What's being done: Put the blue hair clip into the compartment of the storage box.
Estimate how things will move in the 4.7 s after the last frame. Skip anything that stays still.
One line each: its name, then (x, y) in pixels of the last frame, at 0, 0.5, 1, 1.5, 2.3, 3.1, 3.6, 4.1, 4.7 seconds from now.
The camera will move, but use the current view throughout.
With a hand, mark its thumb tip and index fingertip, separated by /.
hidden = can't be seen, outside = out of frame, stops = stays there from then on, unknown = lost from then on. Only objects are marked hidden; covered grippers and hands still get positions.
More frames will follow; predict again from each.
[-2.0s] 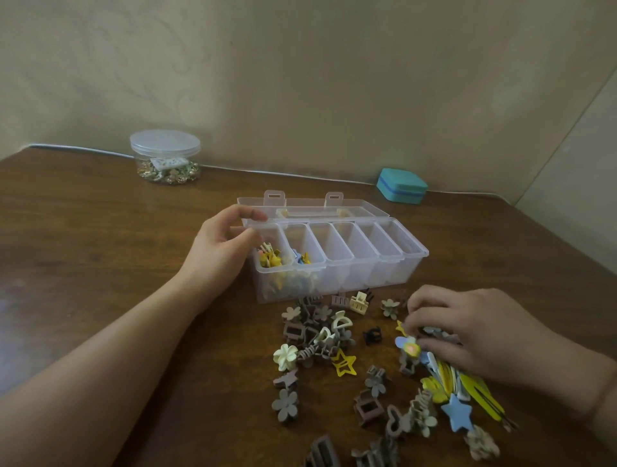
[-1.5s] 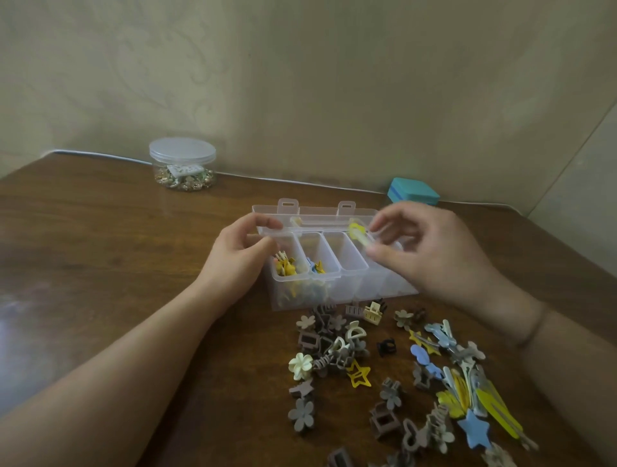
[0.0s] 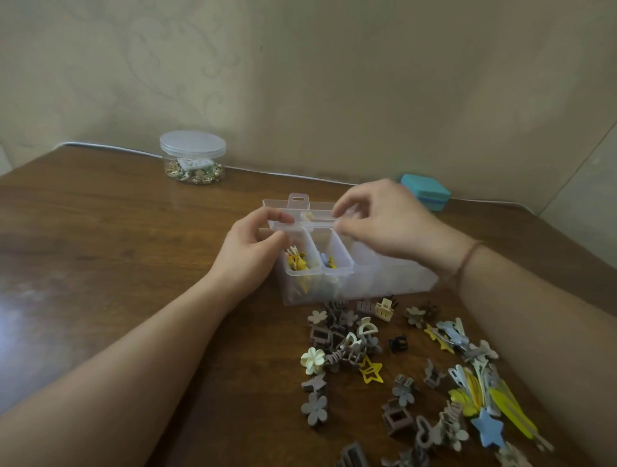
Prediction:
small yellow star clip: (438, 338) (438, 338) (427, 338) (333, 262) (333, 262) (333, 262) (333, 262) hidden hidden
long yellow hair clip: (515, 415) (515, 415) (515, 415) (515, 415) (511, 392) hidden hidden hidden hidden
right hand: (330, 223)/(331, 218) (422, 349)/(417, 329) (435, 337)/(415, 319) (351, 234)/(347, 224) (523, 451)/(521, 403) (381, 348)/(389, 342) (353, 360)/(355, 351) (406, 228)/(402, 232) (489, 362)/(485, 352)

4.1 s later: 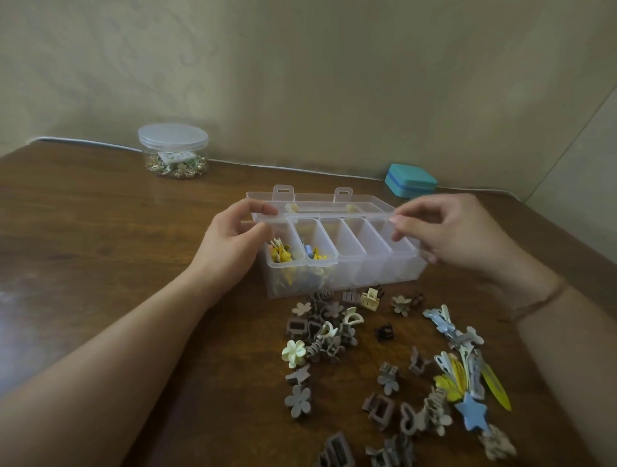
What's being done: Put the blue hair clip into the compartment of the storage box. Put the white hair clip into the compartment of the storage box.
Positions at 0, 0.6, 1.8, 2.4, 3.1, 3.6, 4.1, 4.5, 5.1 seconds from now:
blue star hair clip: (471, 412) (471, 412) (471, 412) (471, 412) (470, 406) (356, 234) hidden hidden hidden
long white hair clip: (444, 365) (444, 365) (444, 365) (444, 365) (444, 365) (444, 365) (444, 365) (452, 376) (342, 246)
right hand: (390, 217)/(386, 221) (474, 347)/(470, 337) (421, 329)/(408, 291) (336, 233)/(352, 230) (460, 416)/(457, 414) (356, 219)/(353, 222) (391, 266)/(381, 261) (430, 355)/(420, 352) (337, 226)/(326, 218)

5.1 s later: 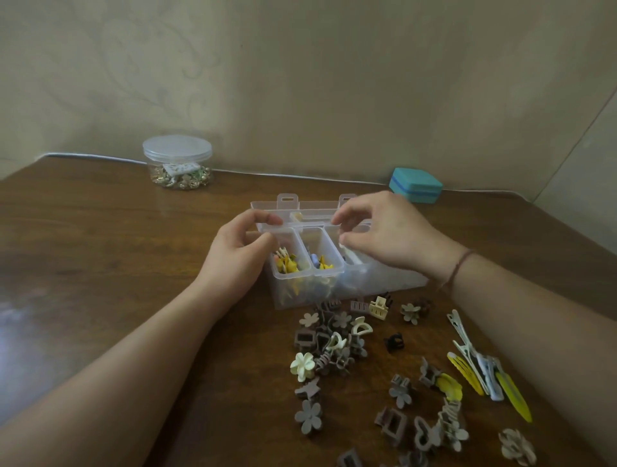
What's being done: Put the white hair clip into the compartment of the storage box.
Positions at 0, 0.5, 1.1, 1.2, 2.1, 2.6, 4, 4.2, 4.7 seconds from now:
yellow flower hair clip: (448, 387) (448, 387) (361, 246) hidden hidden hidden hidden hidden hidden
yellow snap hair clip: (466, 373) (466, 373) (466, 373) (466, 373) (440, 357) (341, 251) stops
white alligator hair clip: (460, 329) (460, 329) (460, 329) (460, 329) (460, 329) (460, 329) (460, 329) (460, 329) (408, 240)
right hand: (342, 234)/(331, 226) (470, 398)/(444, 393) (355, 236)/(350, 230) (339, 251)/(331, 244) (452, 381)/(441, 366) (336, 229)/(330, 228) (404, 213)/(406, 209) (439, 286)/(445, 274) (373, 209)/(382, 209)

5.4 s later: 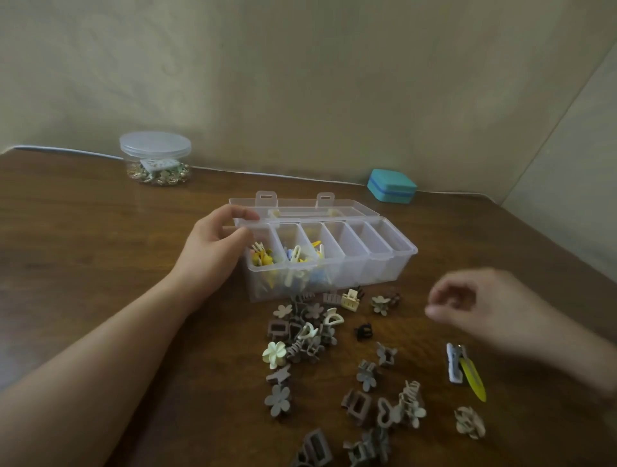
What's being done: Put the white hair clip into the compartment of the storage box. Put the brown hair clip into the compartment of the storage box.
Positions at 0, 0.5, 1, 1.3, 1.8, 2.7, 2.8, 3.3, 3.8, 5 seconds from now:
pale blue rectangular hair clip: (454, 363) (448, 362) (441, 361) (359, 231) hidden hidden hidden hidden hidden hidden
long yellow alligator clip: (472, 376) (472, 376) (472, 376) (472, 376) (472, 376) (273, 240) (259, 257) stops
cream square claw clip: (351, 300) (351, 300) (351, 300) (351, 300) (351, 300) (351, 300) (351, 300) (351, 300) (362, 287) hidden
beige flower claw clip: (381, 304) (381, 304) (381, 304) (381, 304) (381, 304) (381, 304) (381, 304) (381, 304) (381, 304) (372, 250)
left hand: (249, 236)/(261, 219) (248, 237)/(261, 219) (248, 237)/(261, 220) (254, 235)/(262, 219) (251, 237)/(261, 219) (248, 236)/(257, 221) (249, 233)/(257, 220) (233, 234)/(250, 215) (237, 239)/(254, 216) (239, 240)/(255, 218)
right hand: (422, 316)/(427, 311) (414, 350)/(414, 336) (414, 347)/(406, 342) (353, 231)/(349, 219) (414, 299)/(412, 286) (269, 221)/(265, 218) (273, 213)/(272, 215) (355, 311)/(330, 292) (372, 286)/(357, 272) (381, 239)/(374, 230)

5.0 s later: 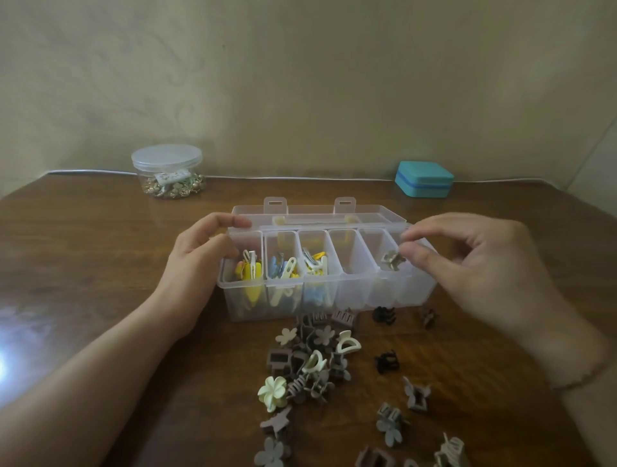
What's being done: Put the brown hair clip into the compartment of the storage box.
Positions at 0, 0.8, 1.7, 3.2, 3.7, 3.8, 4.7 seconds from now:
clear plastic storage box: (330, 264) (330, 264) (330, 264) (330, 264) (330, 264) (330, 264) (345, 264)
white alligator hair clip: (284, 279) (284, 279) (284, 279) (284, 279) (284, 279) (284, 279) (303, 277)
long yellow alligator clip: (251, 276) (251, 276) (251, 276) (251, 276) (251, 276) (251, 276) (269, 273)
small brown claw clip: (427, 317) (397, 234) hidden hidden hidden hidden hidden
black claw clip: (384, 315) (384, 315) (394, 270) hidden hidden hidden hidden
brown flower claw clip: (416, 394) (416, 394) (416, 394) (439, 412) (400, 248) (391, 249) hidden
left hand: (235, 254)/(256, 227) (236, 255)/(256, 226) (235, 254)/(256, 227) (237, 254)/(255, 228) (219, 212)/(232, 216) (225, 220)/(237, 217) (286, 305)/(264, 223)
right hand: (400, 246)/(392, 234) (396, 250)/(396, 235) (391, 281)/(377, 266) (438, 425)/(402, 398) (405, 248)/(402, 233) (400, 249)/(396, 234) (366, 365)/(333, 330)

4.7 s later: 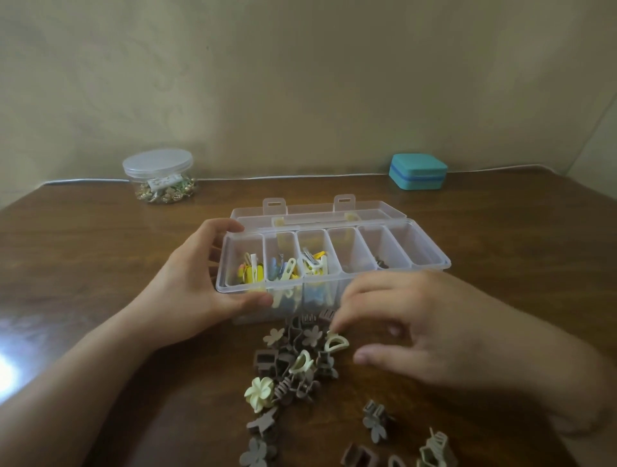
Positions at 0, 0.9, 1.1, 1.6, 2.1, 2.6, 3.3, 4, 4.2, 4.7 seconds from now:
white alligator hair clip: (285, 277) (284, 281) (284, 281) (281, 282) (269, 283) (274, 279) stops
long yellow alligator clip: (253, 274) (250, 276) (250, 277) (247, 279) (235, 277) stops
cream half-moon claw clip: (335, 343) (356, 346) (369, 351) (331, 272) (331, 272) (331, 272) (331, 272) (331, 272) (331, 272) hidden
gray-brown flower claw clip: (312, 336) (312, 336) (312, 336) (312, 336) (312, 336) (338, 353) hidden hidden hidden hidden
small gray claw clip: (327, 364) (327, 364) (327, 364) (327, 364) (327, 364) (331, 359) (337, 352) (365, 265) (365, 265) hidden
mauve-brown toothed claw clip: (328, 316) (328, 316) (328, 316) (328, 316) (328, 316) (328, 316) (328, 316) (328, 316) (347, 329) (336, 272)
left hand: (267, 306)/(249, 225) (265, 312)/(250, 227) (268, 312)/(253, 232) (266, 302)/(257, 229) (256, 288)/(256, 229) (269, 293)/(259, 233) (267, 288)/(264, 236) stops
right hand: (348, 363)/(315, 329) (342, 352)/(323, 329) (355, 361)/(339, 342) (369, 273)/(356, 261) (344, 385)/(319, 362) (341, 354)/(343, 349) (325, 367)/(305, 334) (364, 282)/(354, 276) (325, 340)/(314, 305) (352, 264)/(337, 227)

